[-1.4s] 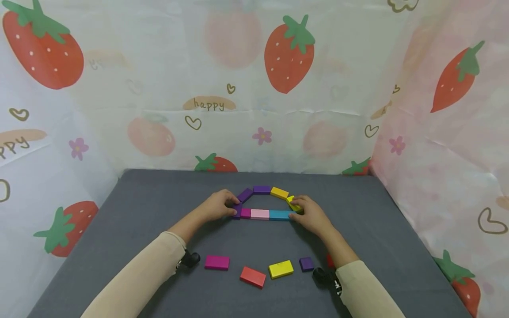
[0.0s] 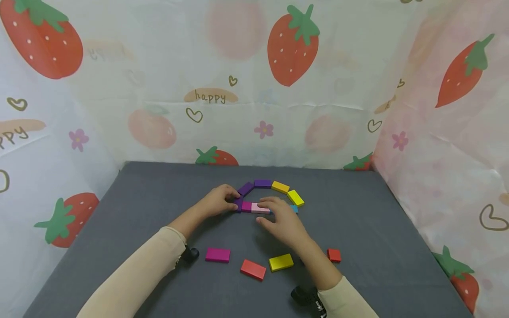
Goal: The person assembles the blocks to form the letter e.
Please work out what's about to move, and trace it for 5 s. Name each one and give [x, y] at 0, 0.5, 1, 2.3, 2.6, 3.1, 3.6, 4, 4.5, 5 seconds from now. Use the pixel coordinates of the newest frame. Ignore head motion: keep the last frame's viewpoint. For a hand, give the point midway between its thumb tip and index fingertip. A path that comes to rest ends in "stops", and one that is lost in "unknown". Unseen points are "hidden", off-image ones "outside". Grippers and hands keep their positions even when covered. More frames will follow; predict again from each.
magenta rectangular block: [218, 255] [218, 255] [218, 255] [217, 255] [217, 255] [218, 255] [225, 246] [234, 235] [242, 226] [243, 221]
right hand: [252, 209] [233, 225] [223, 235] [219, 247] [219, 247] [220, 249] [225, 241] [233, 231] [240, 223] [241, 219]

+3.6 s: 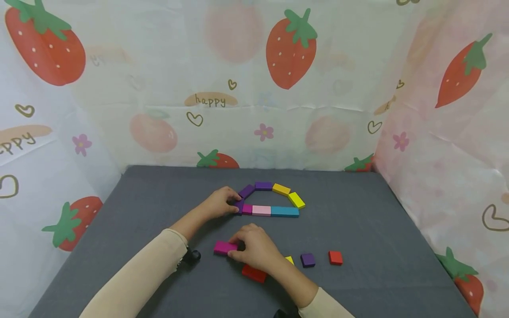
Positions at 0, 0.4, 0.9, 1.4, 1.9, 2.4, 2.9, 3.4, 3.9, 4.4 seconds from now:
magenta rectangular block: [226, 248] [235, 238] [242, 229] [244, 224] stops
right hand: [226, 243] [234, 233] [240, 225] stops

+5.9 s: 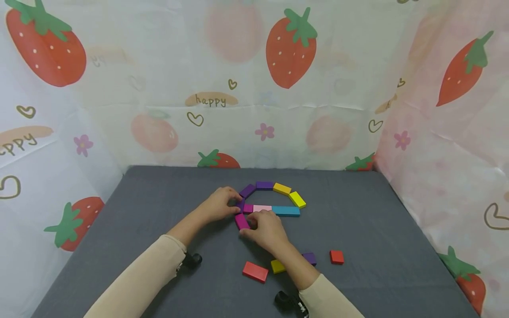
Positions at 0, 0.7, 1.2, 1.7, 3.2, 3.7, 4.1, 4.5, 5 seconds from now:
coral red rectangular block: [255, 272] [255, 272] [255, 272] [255, 272] [253, 272] [254, 272] [254, 268] [254, 262] [254, 250]
left hand: [238, 202] [239, 211] stops
right hand: [240, 220] [240, 227] [243, 236] [245, 240] [245, 261] [244, 263] [245, 260] [246, 254] [246, 243]

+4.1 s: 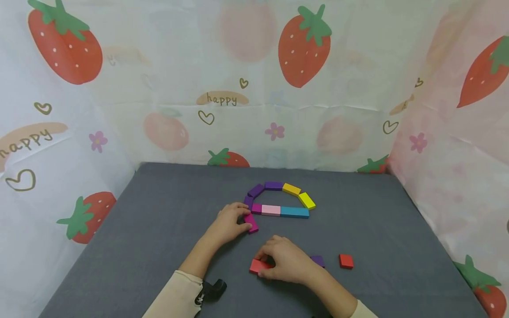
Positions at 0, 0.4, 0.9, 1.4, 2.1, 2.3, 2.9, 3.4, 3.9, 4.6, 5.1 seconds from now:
coral red rectangular block: [262, 269] [261, 262] [262, 250] [262, 241] stops
right hand: [252, 260] [253, 254] [254, 243] [255, 233] [255, 233] [255, 233] [256, 235] [256, 234] [255, 234] [255, 234] [261, 229]

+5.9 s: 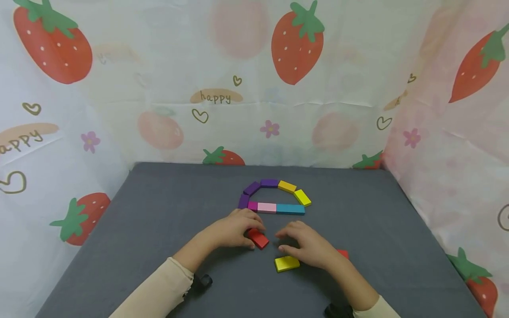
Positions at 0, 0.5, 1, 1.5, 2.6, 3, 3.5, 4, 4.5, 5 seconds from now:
yellow rectangular block: [287, 263] [287, 263] [287, 263] [287, 263] [286, 259] [284, 253] [280, 250] stops
right hand: [272, 237] [275, 239] [275, 251] [277, 254] [277, 253] [275, 248] [271, 245] stops

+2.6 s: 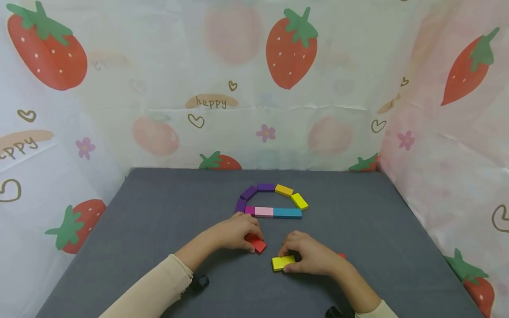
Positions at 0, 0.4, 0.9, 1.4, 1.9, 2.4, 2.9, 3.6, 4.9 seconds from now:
yellow rectangular block: [284, 263] [281, 257] [277, 254] stops
left hand: [255, 240] [255, 240] [255, 240] [255, 241] [255, 241] [255, 241] [255, 241] [263, 246] [268, 247]
right hand: [274, 257] [272, 252] [269, 249] [268, 248] [268, 247] [268, 247] [268, 248] [274, 238] [295, 244]

